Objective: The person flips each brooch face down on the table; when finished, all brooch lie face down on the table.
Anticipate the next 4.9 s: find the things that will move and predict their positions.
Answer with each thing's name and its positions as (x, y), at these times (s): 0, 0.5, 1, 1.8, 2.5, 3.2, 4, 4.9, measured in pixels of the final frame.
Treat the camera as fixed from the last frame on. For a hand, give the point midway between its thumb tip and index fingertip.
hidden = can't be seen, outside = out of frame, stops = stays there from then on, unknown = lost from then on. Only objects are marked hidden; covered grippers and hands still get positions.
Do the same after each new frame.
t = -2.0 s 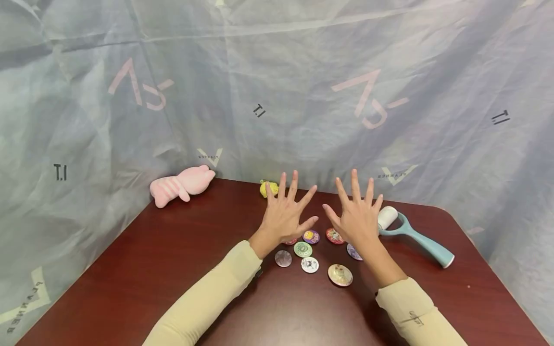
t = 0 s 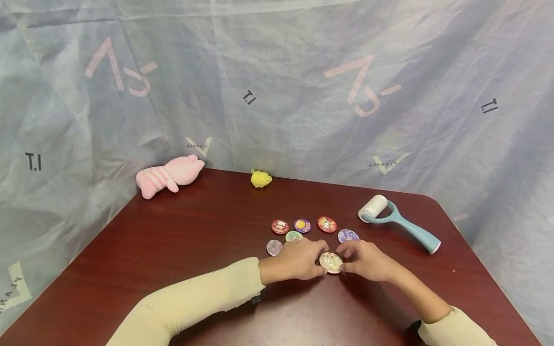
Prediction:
large cream-gold round brooch: (331, 262) (330, 262) (331, 260) (331, 261) (332, 253) (334, 247) (335, 241) (334, 238)
left hand: (329, 261) (328, 257) (328, 260) (328, 259) (329, 249) (330, 244) (329, 240) (330, 239)
right hand: (342, 261) (340, 261) (338, 262) (338, 262) (341, 251) (344, 246) stops

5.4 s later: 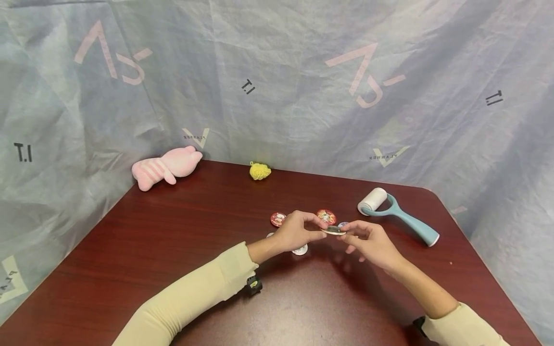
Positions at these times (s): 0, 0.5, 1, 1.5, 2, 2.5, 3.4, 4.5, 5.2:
large cream-gold round brooch: (334, 231) (331, 229) (332, 233) (331, 235) (334, 237) (334, 241) (334, 243) (332, 245) (331, 247)
left hand: (329, 232) (328, 234) (328, 232) (329, 233) (333, 235) (331, 242) (331, 243) (329, 245) (328, 247)
right hand: (344, 234) (344, 234) (343, 235) (343, 236) (343, 238) (343, 242) (341, 243) stops

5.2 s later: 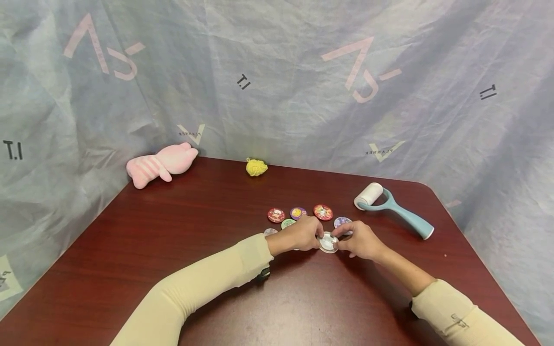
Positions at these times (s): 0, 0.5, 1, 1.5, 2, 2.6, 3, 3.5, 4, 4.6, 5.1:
small white round brooch: (296, 243) (296, 243) (296, 243) (296, 243) (296, 243) (296, 241) (296, 243) (300, 246) (300, 246) (304, 236) (304, 229)
left hand: (325, 243) (324, 242) (318, 235) (304, 229) (298, 238) (295, 245) (297, 242) (299, 246) (300, 247) (303, 234) (303, 228)
right hand: (336, 242) (338, 240) (336, 237) (322, 234) (312, 241) (305, 244) (303, 244) (308, 248) (308, 247) (311, 237) (311, 230)

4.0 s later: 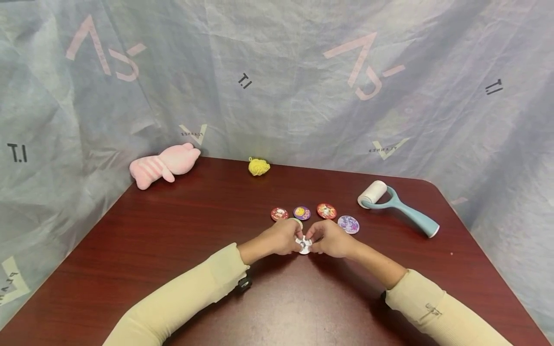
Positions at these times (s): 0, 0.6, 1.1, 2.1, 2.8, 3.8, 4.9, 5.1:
small white round brooch: (304, 245) (307, 235) (307, 229) (306, 223) (307, 222) (307, 227) (306, 237) (305, 237)
left hand: (304, 247) (306, 234) (307, 227) (305, 224) (306, 224) (308, 228) (306, 238) (305, 238)
right hand: (312, 247) (315, 236) (314, 229) (316, 229) (317, 227) (316, 229) (313, 238) (313, 239)

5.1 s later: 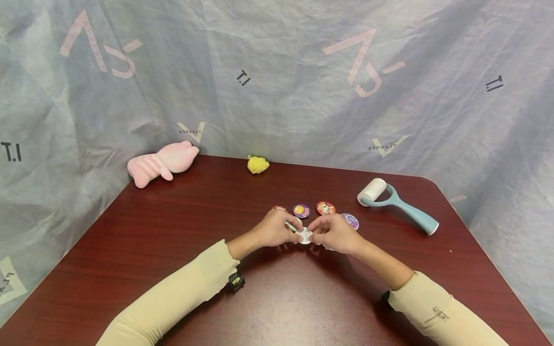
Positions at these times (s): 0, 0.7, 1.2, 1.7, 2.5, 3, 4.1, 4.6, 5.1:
left hand: (305, 237) (304, 242) (305, 241) (304, 241) (303, 242) (295, 235) (271, 235) stops
right hand: (313, 237) (311, 242) (312, 240) (311, 240) (311, 239) (309, 234) (285, 236) stops

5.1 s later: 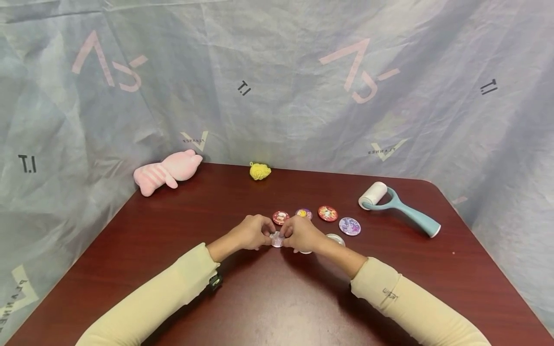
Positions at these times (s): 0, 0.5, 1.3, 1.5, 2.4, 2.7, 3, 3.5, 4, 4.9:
small pinkish-gray round brooch: (276, 239) (275, 242) (273, 243) (272, 241) (273, 232) (275, 230) stops
right hand: (284, 242) (282, 243) (281, 243) (281, 242) (281, 231) (284, 230) stops

